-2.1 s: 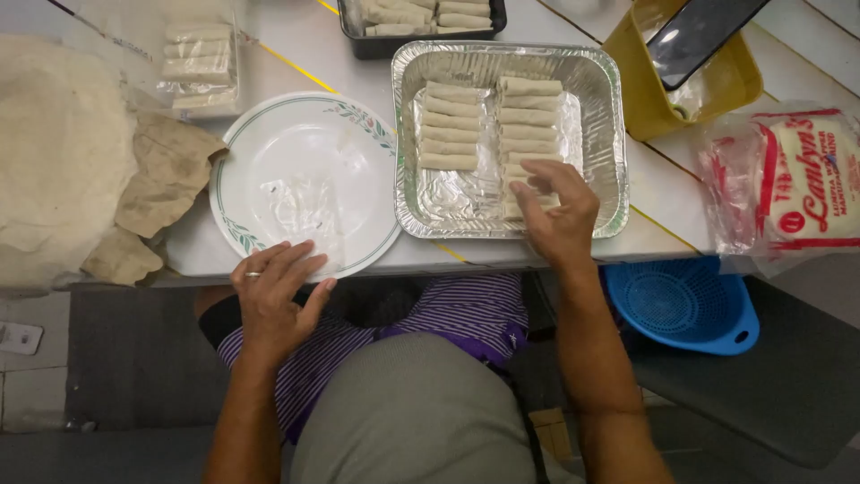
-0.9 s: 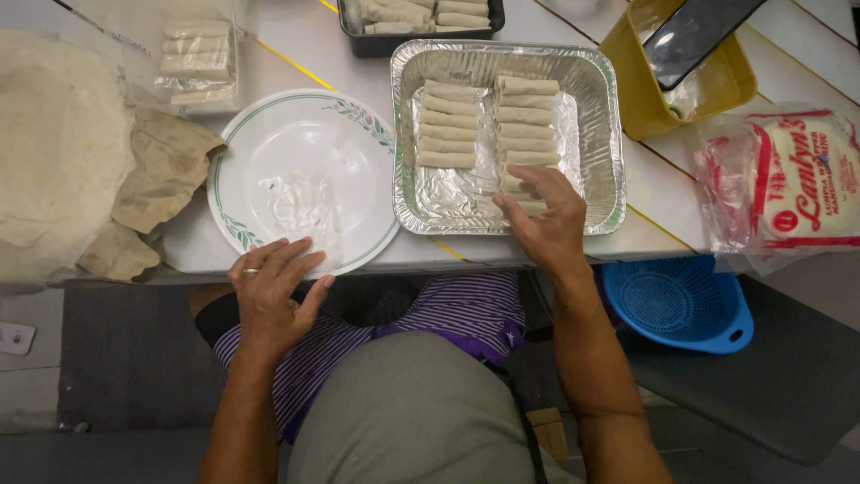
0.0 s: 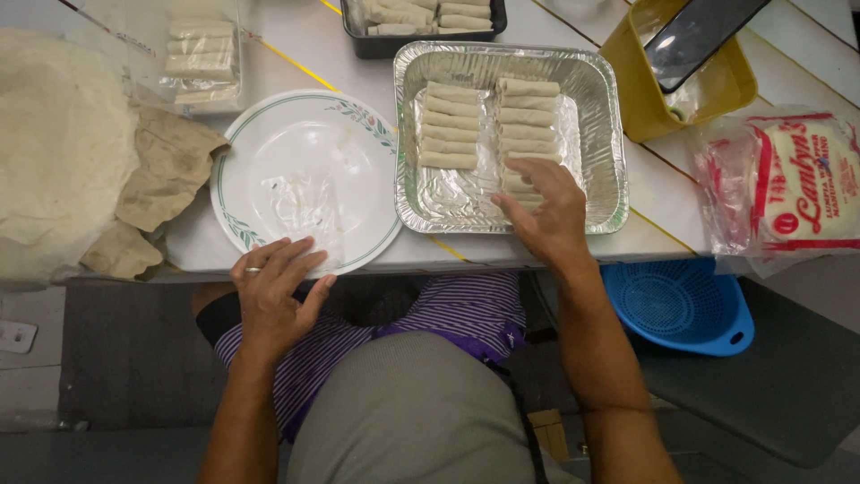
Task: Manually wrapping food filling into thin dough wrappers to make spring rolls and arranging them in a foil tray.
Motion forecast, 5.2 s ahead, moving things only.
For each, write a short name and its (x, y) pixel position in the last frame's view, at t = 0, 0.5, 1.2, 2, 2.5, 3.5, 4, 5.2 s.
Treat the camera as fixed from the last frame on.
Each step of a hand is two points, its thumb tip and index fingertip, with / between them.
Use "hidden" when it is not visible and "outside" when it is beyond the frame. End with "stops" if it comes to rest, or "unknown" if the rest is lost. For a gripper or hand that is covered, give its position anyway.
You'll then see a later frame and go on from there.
small clear plastic bag: (308, 216) (308, 216) (308, 216) (308, 216) (308, 216) (312, 219) (309, 226) (329, 252)
uncooked spring roll: (447, 160) (447, 160) (447, 160) (447, 160) (447, 160) (442, 164) (439, 169) (439, 177)
left hand: (334, 275)/(324, 256) (334, 276)/(324, 258) (334, 275)/(323, 256) (325, 279)/(317, 258) (315, 276)/(309, 259) (308, 268)/(305, 262) (319, 272)/(317, 267) (329, 290)/(324, 277)
right hand: (492, 194)/(507, 164) (490, 189)/(496, 159) (462, 179)/(456, 154) (459, 178)/(451, 154) (472, 164)/(460, 138) (456, 180)/(455, 162) (454, 181)/(453, 164) (351, 280)/(345, 272)

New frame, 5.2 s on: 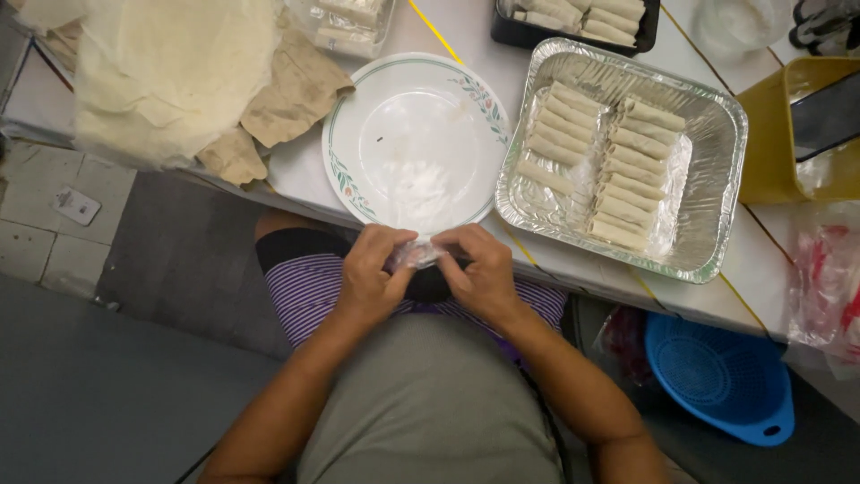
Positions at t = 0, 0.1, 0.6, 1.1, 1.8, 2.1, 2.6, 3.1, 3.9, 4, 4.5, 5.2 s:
small clear plastic bag: (419, 215) (418, 214) (418, 224) (422, 240) (407, 257) (410, 253) (410, 256) (411, 254) (411, 263) (409, 262) (418, 259) (420, 256)
left hand: (414, 251)/(415, 237) (416, 253)/(412, 235) (400, 239)/(391, 237) (405, 261)/(395, 251) (407, 284)/(401, 261) (394, 259)/(400, 262) (403, 256)/(395, 262) (407, 262)/(402, 255) (398, 257)/(388, 260) (402, 257)/(394, 264) (410, 269)/(407, 278) (408, 264)/(404, 251)
right hand: (436, 248)/(433, 239) (435, 249)/(432, 240) (432, 251)/(442, 251) (442, 248)/(451, 248) (416, 291)/(423, 262) (423, 264)/(423, 259) (424, 268)/(420, 261) (417, 273)/(425, 272) (412, 299)/(419, 275) (409, 291)/(418, 273) (441, 262)/(440, 261) (439, 258)/(438, 255)

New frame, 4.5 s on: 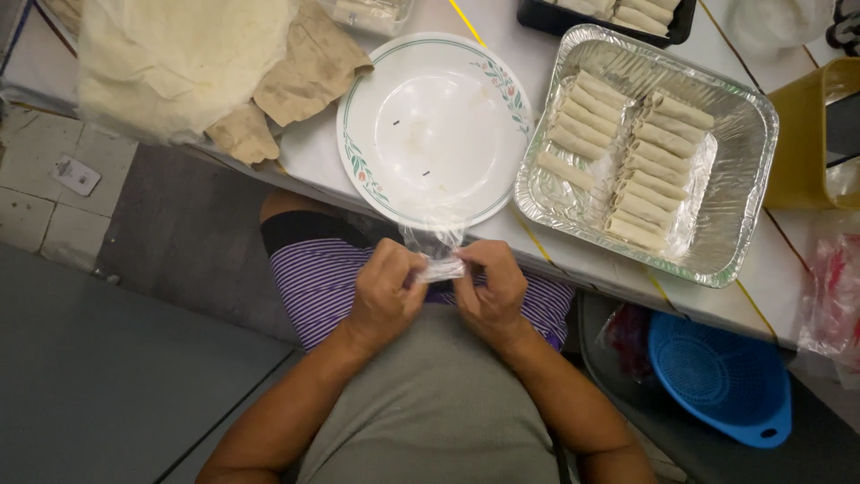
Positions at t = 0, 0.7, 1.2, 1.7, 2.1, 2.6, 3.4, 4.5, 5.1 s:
small clear plastic bag: (435, 251) (437, 248) (437, 249) (443, 261) (433, 248) (434, 226) (425, 207) (432, 217) (426, 228)
uncooked spring roll: (564, 169) (564, 169) (564, 169) (564, 169) (564, 169) (564, 169) (575, 166) (451, 255) (441, 244)
left hand: (427, 262)/(423, 271) (424, 256)/(421, 243) (426, 261)/(424, 253) (432, 284)/(430, 272) (425, 263)/(420, 260) (425, 250)/(418, 249) (416, 234)/(407, 227) (438, 247)/(424, 238) (432, 262)/(434, 252)
right hand: (459, 256)/(458, 255) (456, 251)/(456, 248) (455, 259)/(458, 261) (440, 290)/(455, 275) (447, 277)/(457, 272) (578, 184)/(583, 160) (575, 180)/(582, 165) (447, 265)/(448, 249) (443, 255)/(451, 216)

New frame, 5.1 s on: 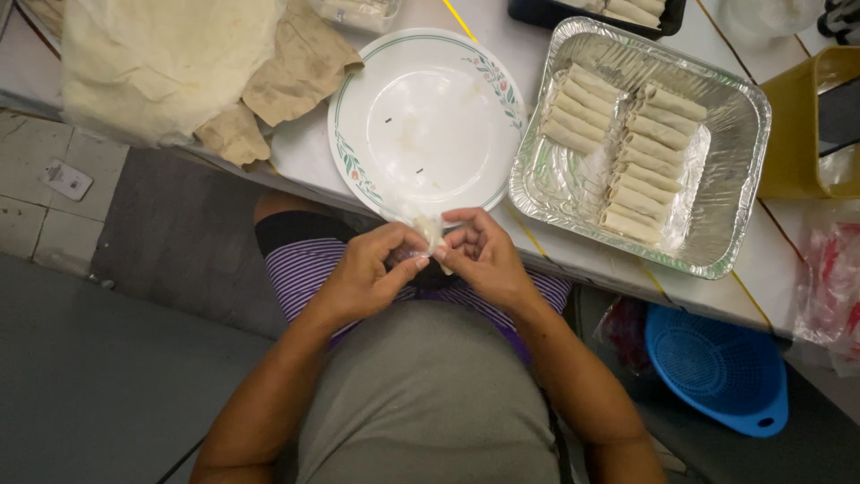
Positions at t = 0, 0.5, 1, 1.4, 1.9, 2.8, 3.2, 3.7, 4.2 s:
small clear plastic bag: (419, 226) (428, 234) (431, 234) (426, 225) (415, 209) (397, 226) stops
uncooked spring roll: (435, 242) (439, 235) (438, 234) (430, 218) (419, 217) (392, 202) stops
left hand: (425, 261)/(428, 250) (435, 273)/(431, 259) (434, 262)/(431, 258) (420, 243)/(416, 236) (404, 231)/(400, 223) (397, 257)/(394, 256) (394, 261)/(393, 258) (394, 264)/(392, 258) (383, 245)/(379, 241)
right hand: (437, 253)/(444, 213) (440, 246)/(450, 225) (437, 244)/(445, 222) (435, 225)/(444, 214) (427, 251)/(443, 213) (395, 233)/(406, 194) (387, 229)/(403, 198) (386, 225)/(397, 203) (386, 229)/(398, 204)

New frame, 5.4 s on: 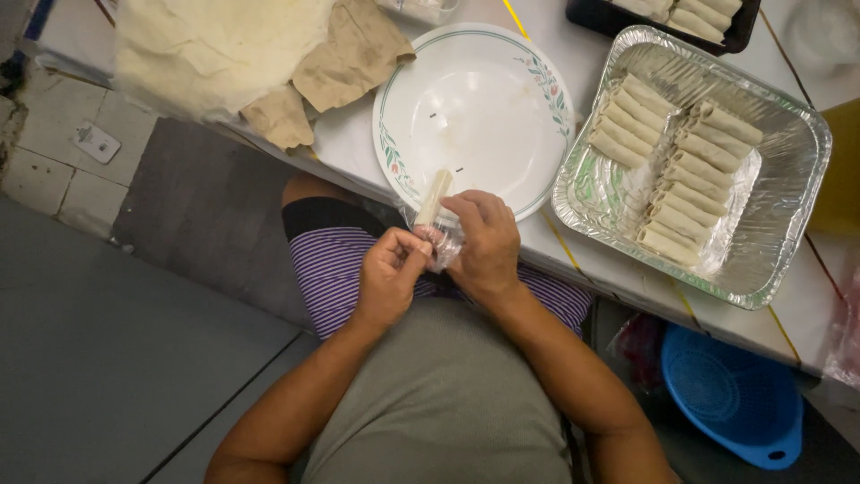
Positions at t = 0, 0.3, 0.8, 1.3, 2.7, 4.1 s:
left hand: (428, 247)/(429, 250) (428, 247)/(425, 250) (427, 250)/(426, 252) (433, 253)/(425, 241) (430, 259)/(427, 259) (402, 221)/(398, 213)
right hand: (422, 230)/(446, 202) (424, 237)/(439, 206) (416, 225)/(436, 194) (427, 225)/(438, 199) (413, 216)/(426, 195) (440, 238)/(439, 240)

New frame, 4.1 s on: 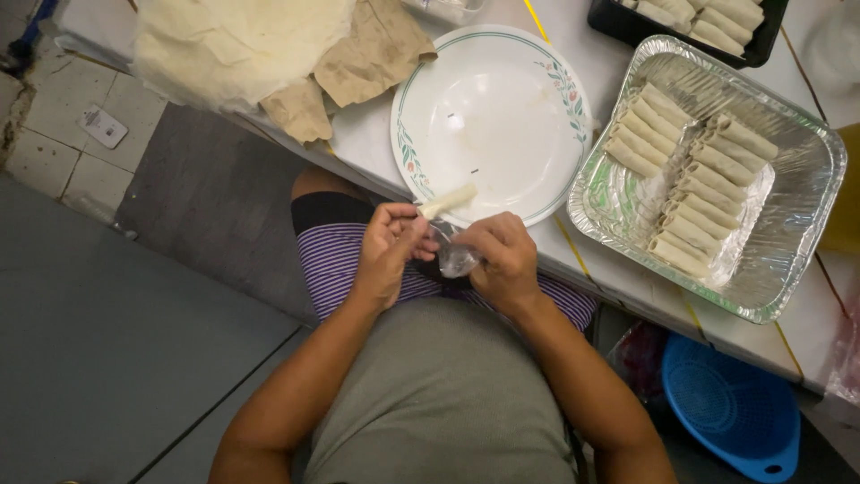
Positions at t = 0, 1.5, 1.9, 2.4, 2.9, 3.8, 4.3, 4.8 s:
small clear plastic bag: (454, 249) (477, 268) (475, 268) (490, 263) (504, 261) (474, 254) (470, 250) (462, 248)
uncooked spring roll: (447, 203) (447, 238) (452, 231) (462, 237) (469, 240) (453, 229) (462, 221) (454, 218)
left hand: (419, 219)/(415, 211) (455, 258)/(454, 243) (460, 243)/(455, 222) (455, 236)/(459, 227) (452, 223)/(455, 234) (445, 206)/(448, 217) (459, 265)/(428, 196) (444, 245)/(409, 204)
right hand: (457, 239)/(456, 240) (476, 248)/(483, 231) (462, 251)/(479, 228) (501, 233)/(493, 226) (520, 232)/(514, 226) (452, 261)/(481, 241) (457, 246)/(483, 236) (452, 244)/(476, 244)

